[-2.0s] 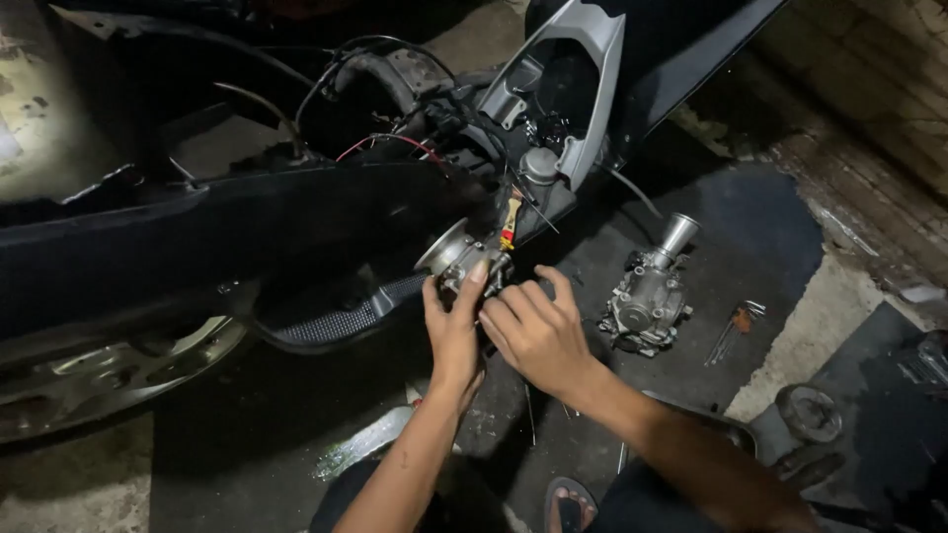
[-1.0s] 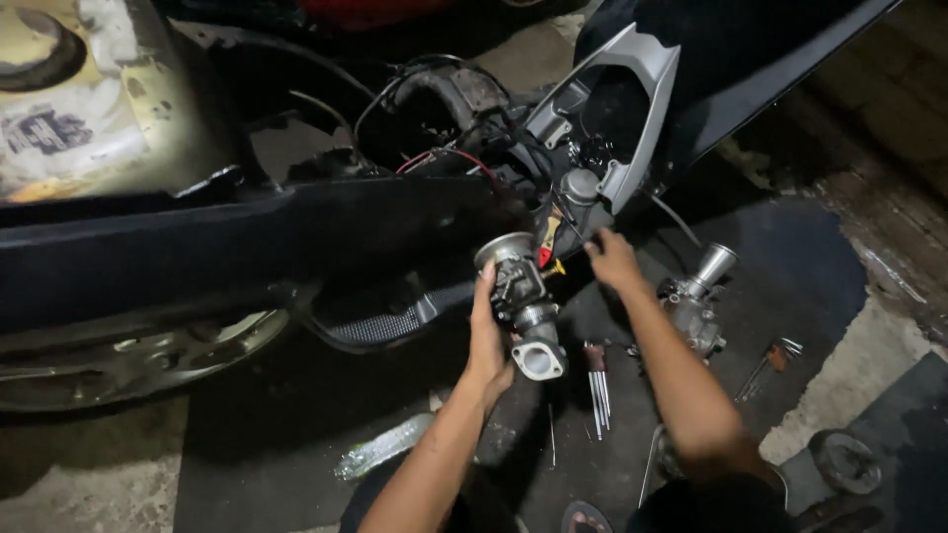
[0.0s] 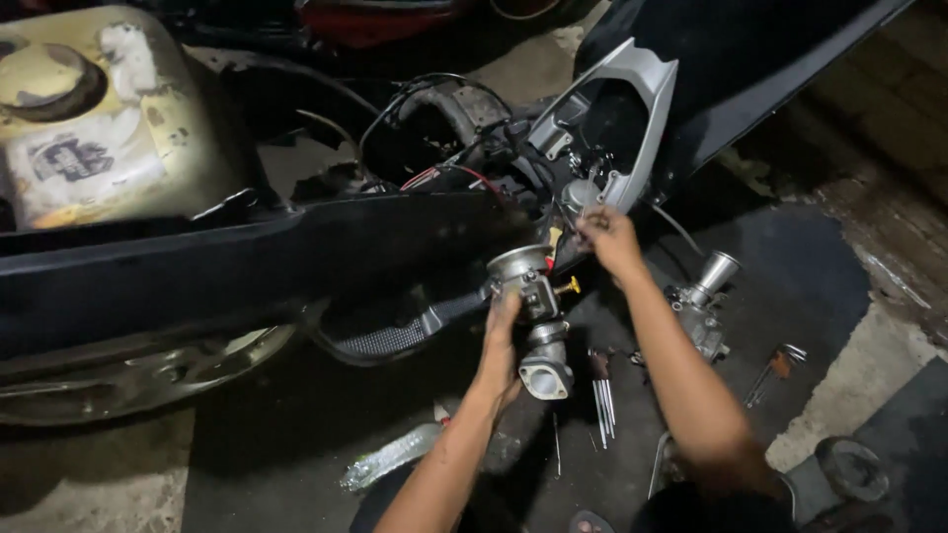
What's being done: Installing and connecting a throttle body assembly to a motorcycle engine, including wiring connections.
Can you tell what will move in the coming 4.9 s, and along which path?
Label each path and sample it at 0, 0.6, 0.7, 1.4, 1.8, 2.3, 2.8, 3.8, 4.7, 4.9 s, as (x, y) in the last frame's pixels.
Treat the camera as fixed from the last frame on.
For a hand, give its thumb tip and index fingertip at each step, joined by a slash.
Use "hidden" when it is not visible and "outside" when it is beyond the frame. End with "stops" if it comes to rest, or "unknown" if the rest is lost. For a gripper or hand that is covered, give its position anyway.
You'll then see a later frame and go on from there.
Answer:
long L-shaped hex key: (591, 221) (539, 311) (519, 336) (502, 410) (562, 388) (558, 410) (610, 397) (568, 381) (580, 392) (536, 357)
left hand: (517, 291)/(510, 279) (572, 311)/(506, 256) (579, 314)/(509, 257) (582, 341)/(493, 269) (595, 345)/(501, 271) (595, 332)/(509, 275) (596, 326)/(526, 281) (571, 304)/(511, 279) stops
right hand: (578, 223)/(581, 216) (571, 281)/(575, 274) (565, 286)/(567, 282) (564, 313)/(571, 315) (586, 307)/(609, 295) (598, 334)/(601, 307) (584, 281)/(584, 284) (560, 272)/(554, 261) (555, 277)/(541, 276) (546, 266)/(548, 262)

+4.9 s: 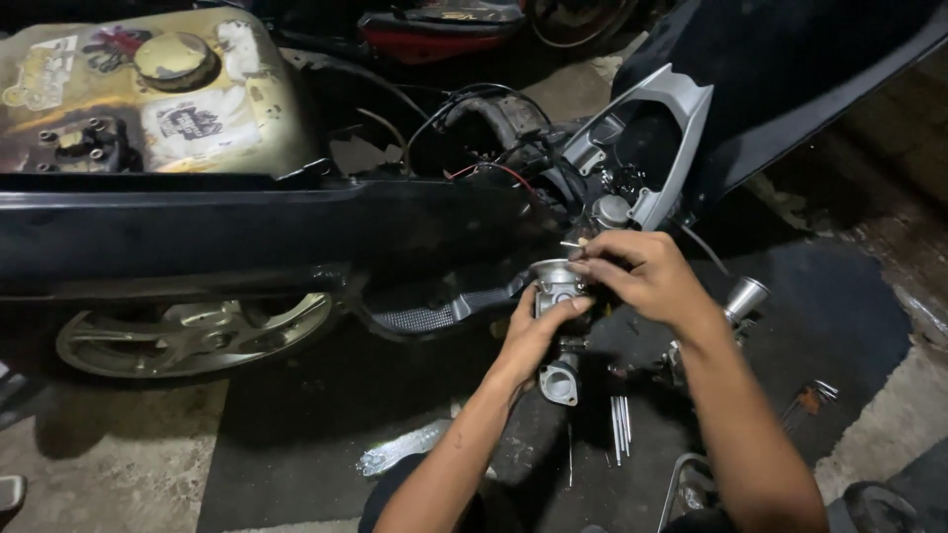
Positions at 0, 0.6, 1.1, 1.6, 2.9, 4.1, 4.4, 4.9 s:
long L-shaped hex key: (576, 250) (594, 251) (582, 260) (598, 259) (569, 254) (617, 243) (630, 237) (595, 269)
left hand: (599, 296)/(547, 278) (602, 300)/(558, 279) (594, 297)/(553, 281) (593, 299)/(558, 285) (586, 297)/(579, 291) (573, 248)/(564, 273) (604, 346)/(574, 293) (606, 341)/(544, 274)
right hand: (577, 259)/(579, 255) (570, 274)/(591, 266) (573, 280)/(597, 266) (572, 288)/(582, 261) (579, 267)/(570, 262) (588, 251)/(583, 247) (602, 244)/(595, 242) (571, 294)/(567, 288)

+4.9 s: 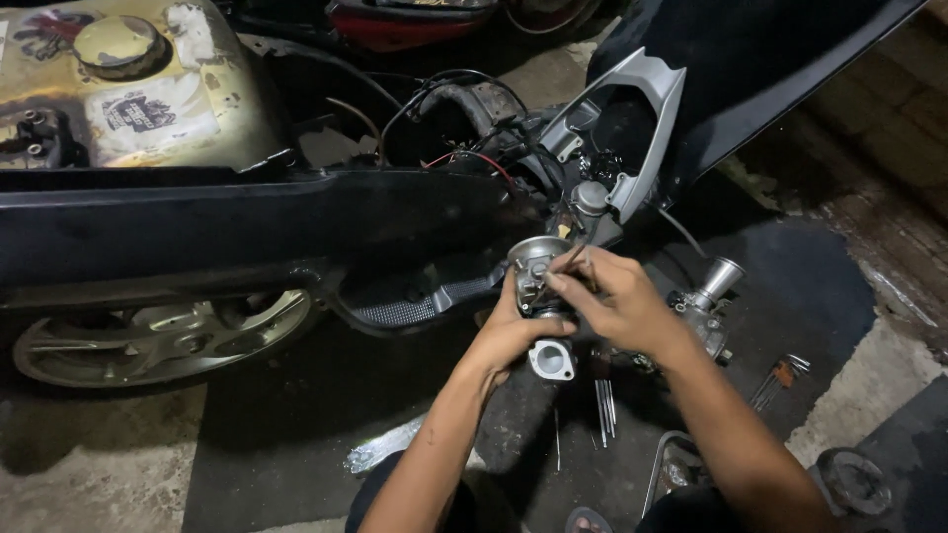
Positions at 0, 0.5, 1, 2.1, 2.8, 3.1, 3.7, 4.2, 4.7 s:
long L-shaped hex key: (573, 255) (560, 258) (549, 252) (554, 268) (565, 283) (552, 263) (554, 262) (555, 265) (633, 223)
right hand: (550, 280)/(546, 275) (544, 280)/(538, 270) (527, 287)/(528, 273) (519, 295)/(544, 285) (535, 295)/(538, 291) (529, 295)/(554, 289) (531, 290)/(549, 286) (535, 295)/(545, 291) (609, 222)/(584, 227)

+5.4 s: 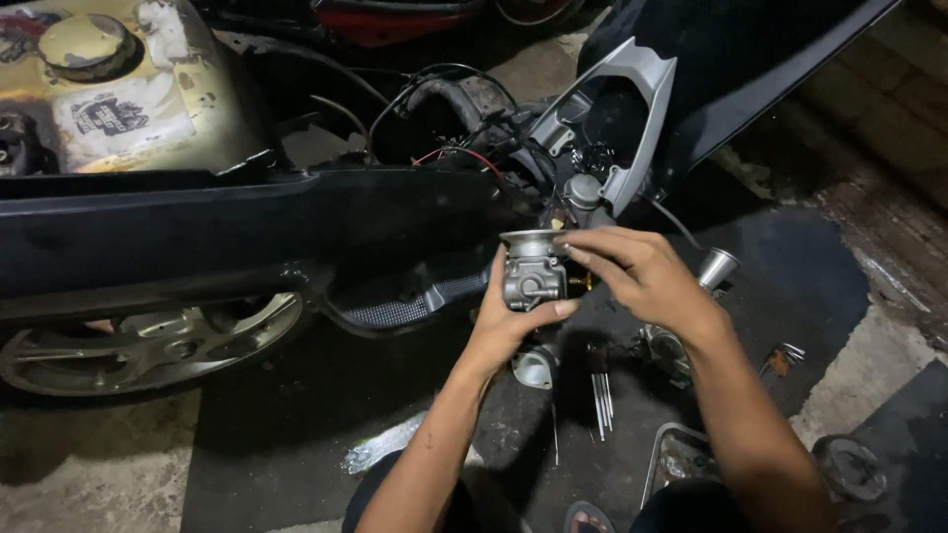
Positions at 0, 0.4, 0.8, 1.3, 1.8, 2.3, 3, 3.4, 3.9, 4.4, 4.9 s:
long L-shaped hex key: (615, 255) (626, 252) (640, 235) (643, 252) (641, 268) (642, 247) (642, 261) (641, 264) hidden hidden hidden
left hand: (586, 304)/(517, 236) (594, 314)/(521, 235) (581, 326)/(523, 249) (577, 339)/(539, 259) (585, 327)/(532, 255) (581, 339)/(543, 258) (576, 335)/(550, 265) (577, 324)/(539, 258) (578, 320)/(505, 251) (581, 333)/(529, 253) (584, 318)/(497, 239)
right hand: (579, 251)/(554, 239) (578, 268)/(559, 255) (579, 275)/(557, 270) (604, 297)/(575, 290) (601, 288)/(576, 281) (585, 291)/(575, 286) (593, 294)/(583, 293) (592, 294)/(573, 282) (580, 285)/(563, 274) (584, 290)/(571, 285) (569, 289)/(556, 276)

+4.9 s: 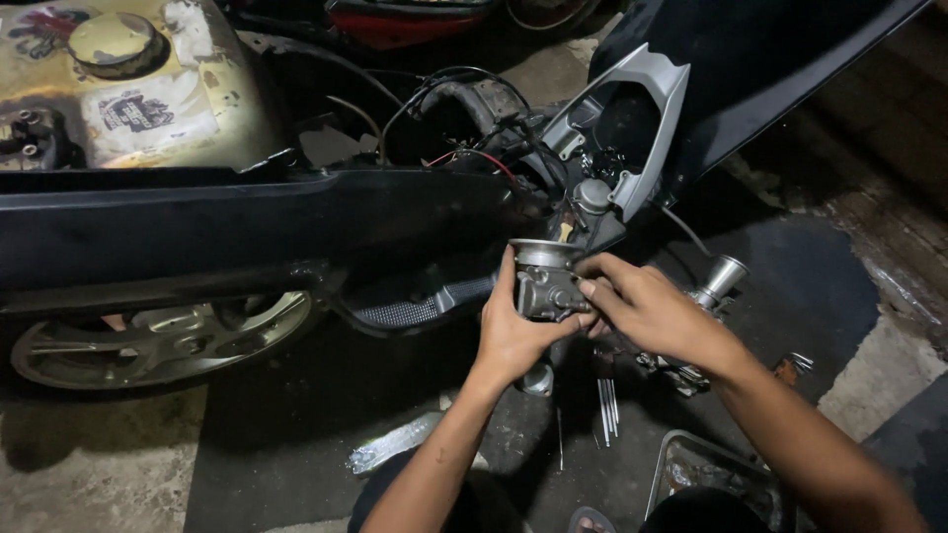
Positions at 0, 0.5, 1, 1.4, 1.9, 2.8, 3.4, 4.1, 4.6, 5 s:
left hand: (597, 321)/(509, 240) (596, 318)/(510, 242) (591, 348)/(540, 260) (601, 347)/(552, 260) (588, 354)/(557, 269) (584, 350)/(566, 276) (593, 319)/(505, 245) (589, 314)/(501, 238) (599, 331)/(536, 240) (593, 344)/(545, 256)
right hand: (581, 291)/(567, 279) (588, 284)/(578, 277) (607, 276)/(589, 269) (600, 286)/(588, 282) (595, 295)/(587, 293) (601, 303)/(597, 303) (575, 278)/(570, 267) (581, 276)/(568, 268) (593, 265)/(585, 261) (592, 284)/(583, 280)

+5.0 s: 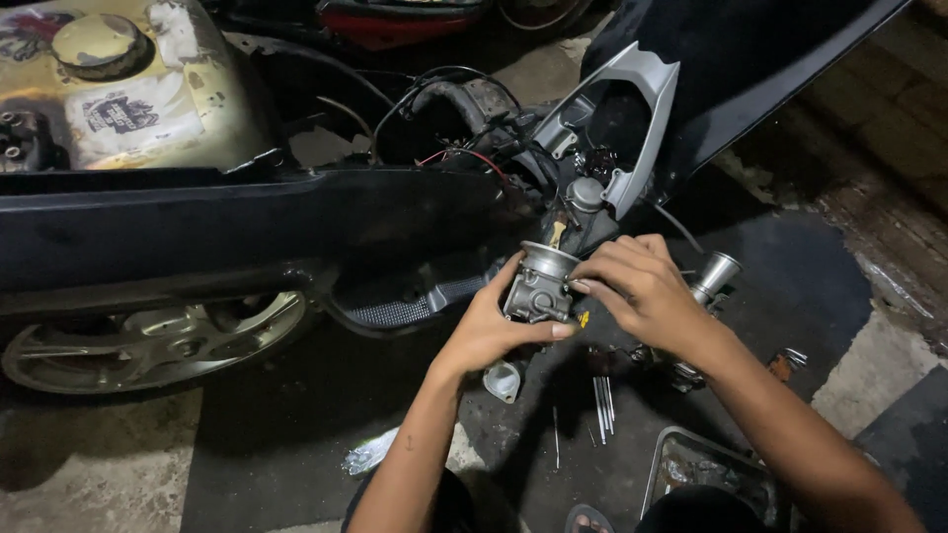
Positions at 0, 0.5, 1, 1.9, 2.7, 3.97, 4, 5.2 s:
left hand: (583, 340)/(536, 254) (557, 352)/(538, 271) (557, 352)/(535, 270) (559, 363)/(545, 280) (559, 359)/(544, 279) (554, 347)/(533, 265) (554, 347)/(533, 265) (567, 340)/(541, 263)
right hand: (582, 282)/(573, 277) (575, 306)/(574, 306) (578, 289)/(570, 290) (581, 312)/(586, 316) (590, 315)/(586, 321) (587, 294)/(575, 295) (586, 295)/(575, 297) (594, 297)/(581, 293)

